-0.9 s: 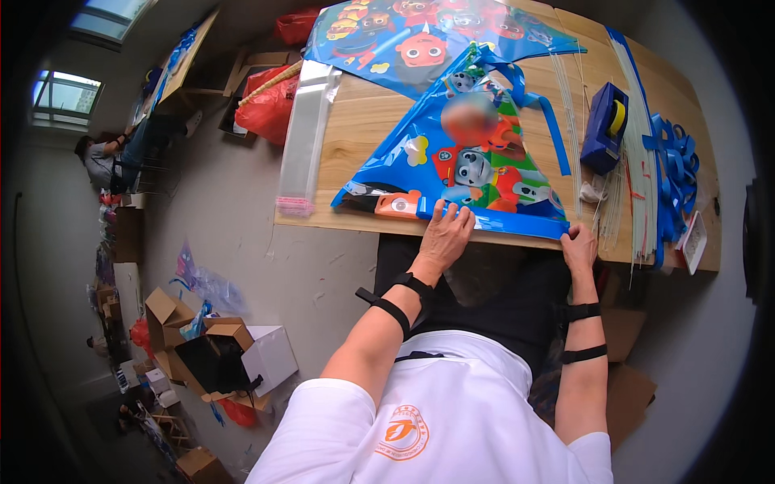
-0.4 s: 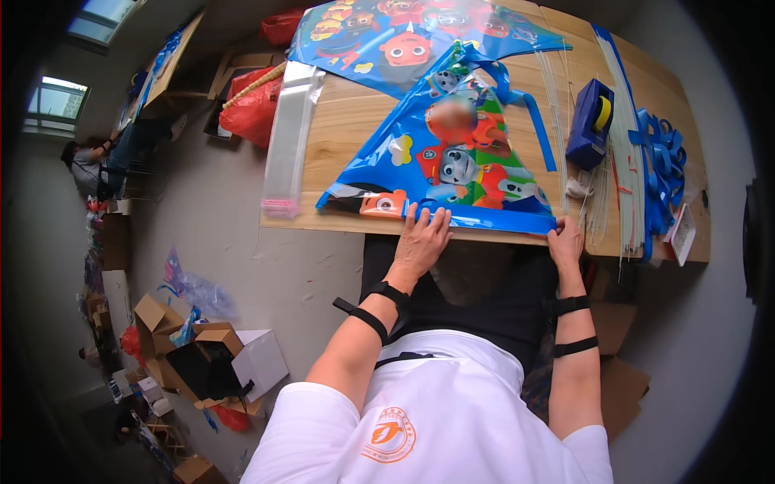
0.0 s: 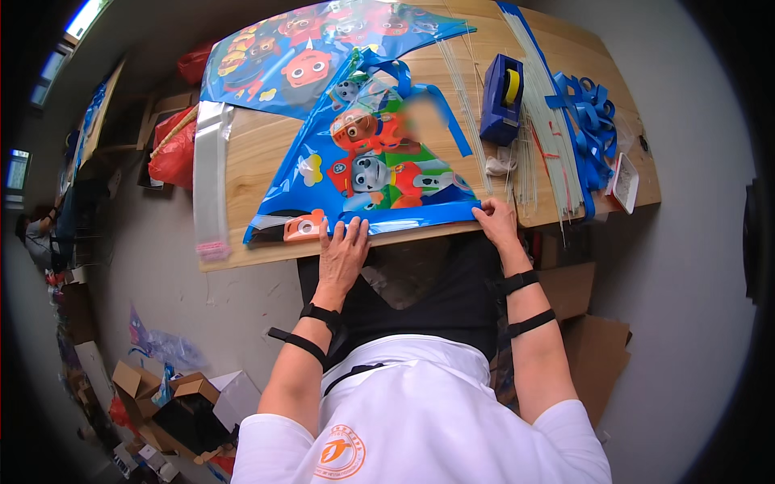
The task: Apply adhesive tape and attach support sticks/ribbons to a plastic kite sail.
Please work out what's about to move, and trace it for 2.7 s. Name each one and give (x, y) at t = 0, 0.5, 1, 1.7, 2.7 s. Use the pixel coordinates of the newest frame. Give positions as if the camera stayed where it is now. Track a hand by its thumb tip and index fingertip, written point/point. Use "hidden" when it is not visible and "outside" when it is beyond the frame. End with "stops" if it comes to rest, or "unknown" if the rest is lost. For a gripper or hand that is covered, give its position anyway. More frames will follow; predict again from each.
right hand: (470, 209)/(481, 209) (466, 207)/(480, 211) (497, 203)/(501, 204) (465, 202)/(476, 207) (461, 227)/(461, 219)

